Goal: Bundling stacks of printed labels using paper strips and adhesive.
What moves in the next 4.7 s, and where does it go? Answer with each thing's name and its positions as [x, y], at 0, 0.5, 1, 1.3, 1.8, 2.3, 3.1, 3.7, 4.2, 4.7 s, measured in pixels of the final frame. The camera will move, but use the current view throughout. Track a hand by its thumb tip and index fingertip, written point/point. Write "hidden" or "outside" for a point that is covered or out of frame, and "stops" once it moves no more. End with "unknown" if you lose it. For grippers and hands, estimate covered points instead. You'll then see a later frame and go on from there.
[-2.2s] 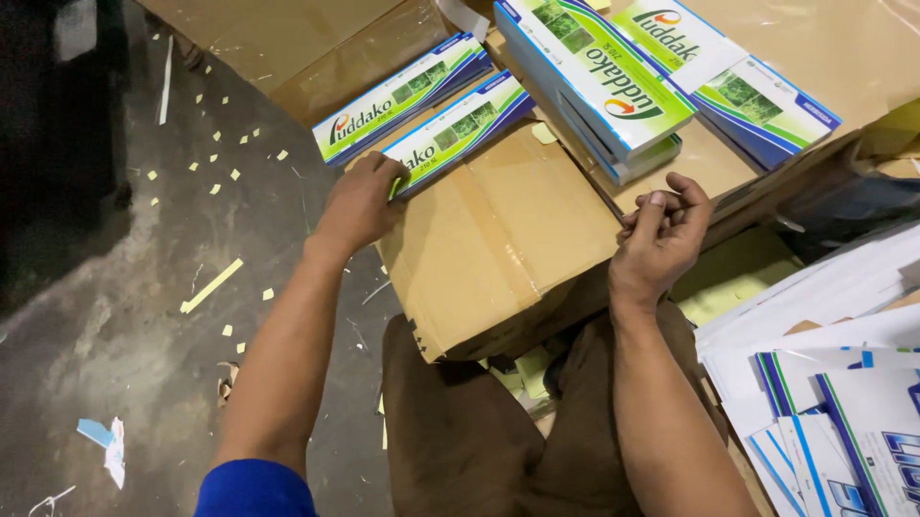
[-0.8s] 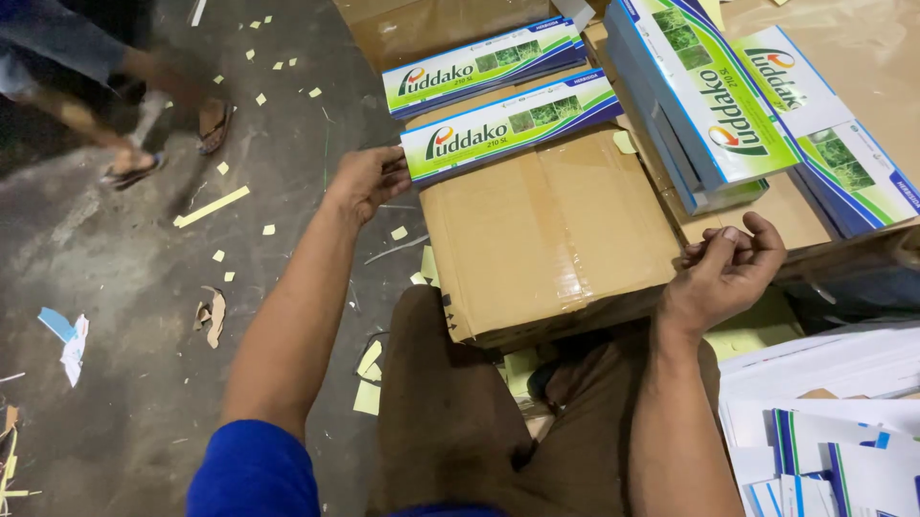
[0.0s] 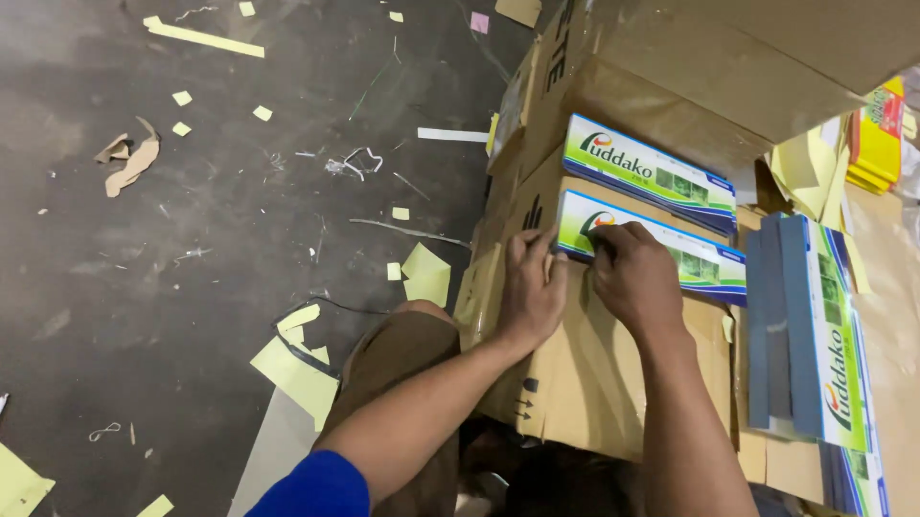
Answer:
stack of Puddako labels: [658, 251] [605, 218] [614, 215] [615, 209] [680, 240] [731, 300] [650, 334] [643, 395] [647, 420] [639, 447]
left hand: [561, 256]/[554, 228] [579, 275]/[578, 220] [579, 275]/[578, 219] [587, 215]/[579, 199] [639, 198]/[607, 187] [668, 257]/[688, 236] [567, 291]/[570, 275] [560, 325]/[566, 319] [579, 363]/[594, 366] [647, 432]/[669, 426]
right hand: [601, 247]/[595, 235] [580, 203]/[593, 227] [603, 210]/[597, 215] [609, 206]/[602, 214] [677, 242]/[674, 248] [775, 379]/[853, 371] [727, 397]/[755, 387] [728, 446]/[736, 430] [721, 453]/[731, 430] [668, 469]/[661, 423]

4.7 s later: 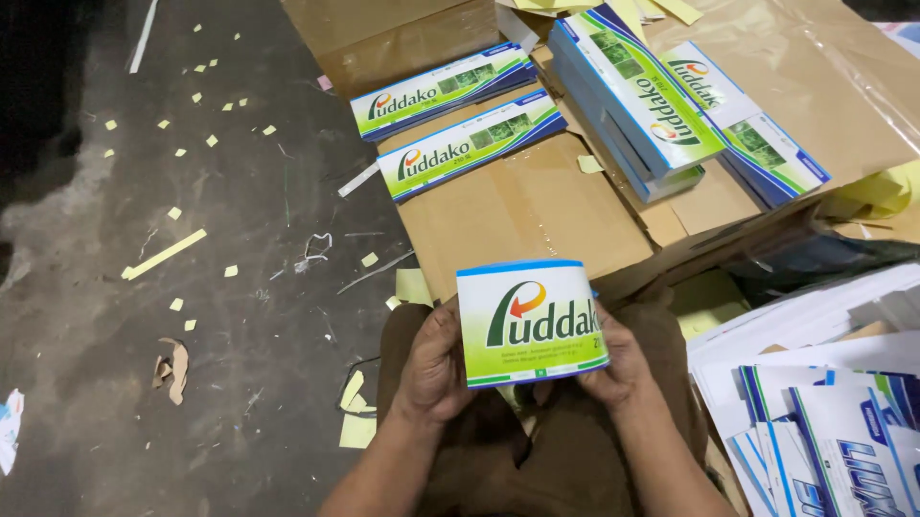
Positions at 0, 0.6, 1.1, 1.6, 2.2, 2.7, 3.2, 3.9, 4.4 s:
stack of Puddako labels: [532, 322] [605, 354] [576, 374] [586, 368] [560, 367] [567, 367] [557, 366] stops
left hand: [463, 312]/[497, 292] [565, 328]/[591, 314] [545, 340]/[568, 321] [564, 348]/[586, 337] [548, 338]/[577, 327] [548, 338]/[577, 331] [534, 338]/[566, 328] [533, 333]/[563, 318] [531, 334]/[561, 321]
right hand: [585, 320]/[562, 288] [562, 353]/[523, 335] [543, 358]/[515, 345] [553, 358]/[521, 342] [541, 369]/[515, 355] [546, 370]/[519, 354] [521, 391]/[501, 368] [491, 400]/[488, 369] [490, 401]/[491, 370]

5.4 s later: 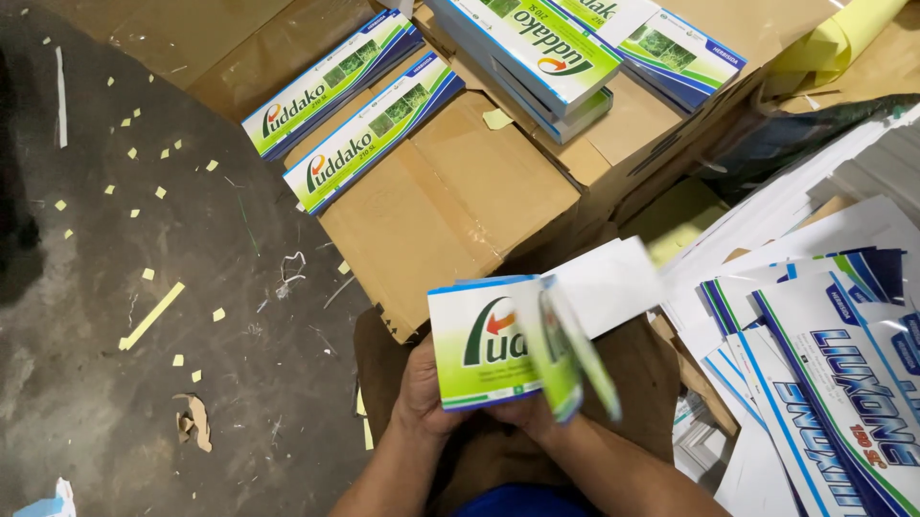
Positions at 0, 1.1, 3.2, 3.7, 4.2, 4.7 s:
stack of Puddako labels: [506, 342] [507, 338] [519, 306] [458, 345] [438, 277] [448, 250]
left hand: [458, 324]/[493, 305] [446, 316]/[482, 298] [358, 364]/[419, 333] unknown
right hand: [478, 372]/[465, 346] [504, 333]/[480, 331] unknown

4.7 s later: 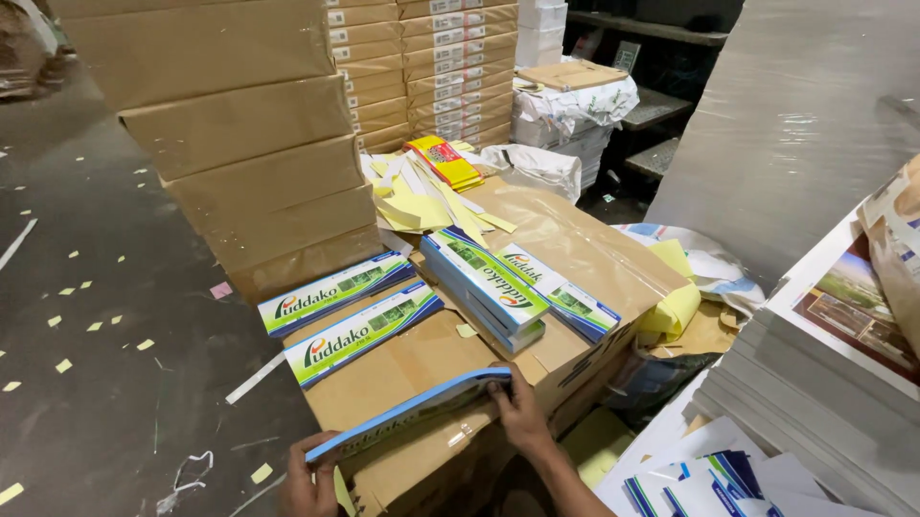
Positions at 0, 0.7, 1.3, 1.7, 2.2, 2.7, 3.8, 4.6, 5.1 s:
stack of Puddako labels: [414, 412] [405, 448] [401, 503] [414, 509] outside outside outside outside outside
left hand: [329, 449]/[328, 439] [320, 473]/[313, 456] outside/[317, 508] outside outside outside outside outside outside
right hand: [489, 383]/[488, 369] [485, 409]/[487, 389] [494, 438]/[472, 433] [494, 446]/[470, 448] [448, 471]/[419, 477] [445, 503]/[419, 498] outside/[412, 516] outside/[424, 513] outside

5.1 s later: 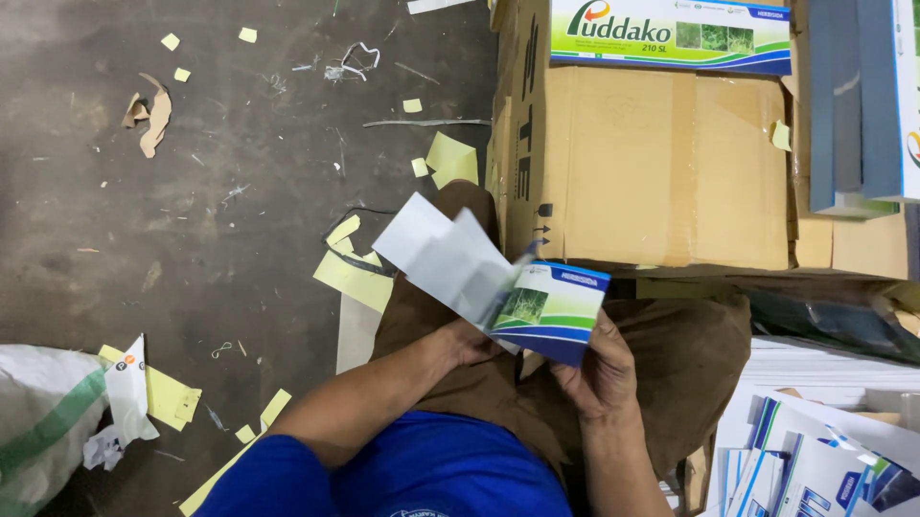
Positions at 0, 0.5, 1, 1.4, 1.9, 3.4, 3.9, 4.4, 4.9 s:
stack of Puddako labels: [529, 307] [525, 305] [473, 317] [467, 258] [564, 258] [647, 348] [657, 331] [709, 312] [708, 190]
left hand: [524, 306]/[536, 314] [522, 304]/[535, 310] [485, 282]/[494, 278] [465, 238]/[453, 195] [527, 189]/[532, 174] [740, 294]/[829, 300] [729, 305]/[799, 299] [754, 342]/[838, 297] [599, 113]/[596, 91]
right hand: [589, 325]/[571, 299] [590, 322]/[571, 299] [657, 335]/[633, 319] [628, 319]/[608, 306] [710, 340]/[640, 282] [684, 375]/[584, 312] [712, 345]/[690, 263] [659, 318]/[667, 278] [793, 267]/[816, 247]

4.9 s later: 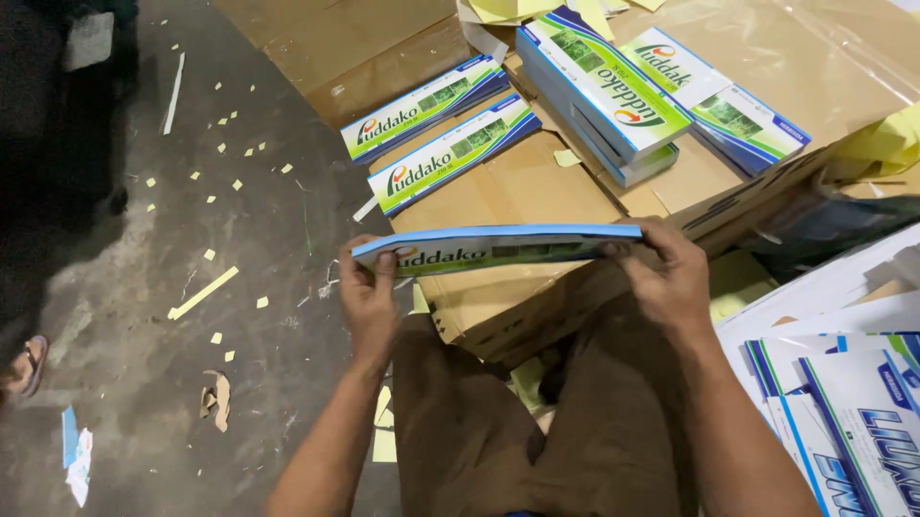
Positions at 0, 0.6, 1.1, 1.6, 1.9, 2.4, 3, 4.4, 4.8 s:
stack of Puddako labels: [496, 248] [499, 259] [536, 341] [557, 318] [550, 314] [461, 300] [378, 394] [506, 238] [512, 237]
yellow paper strip: hidden outside outside outside outside [614, 51] [496, 269] [509, 277] [509, 277]
left hand: [390, 252]/[384, 242] [415, 283]/[404, 272] [392, 362]/[398, 371] [423, 353]/[433, 344] [433, 344]/[418, 338] [376, 330]/[364, 328] [275, 424]/[261, 420] [416, 263]/[412, 253] [433, 262]/[439, 263]
right hand: [610, 255]/[612, 233] [681, 146]/[680, 119] [613, 29]/[637, 30] [615, 44]/[639, 38] [636, 8]/outside [653, 102]/[663, 73] [537, 339]/[546, 315] [596, 221]/[602, 205] [590, 214]/[603, 201]

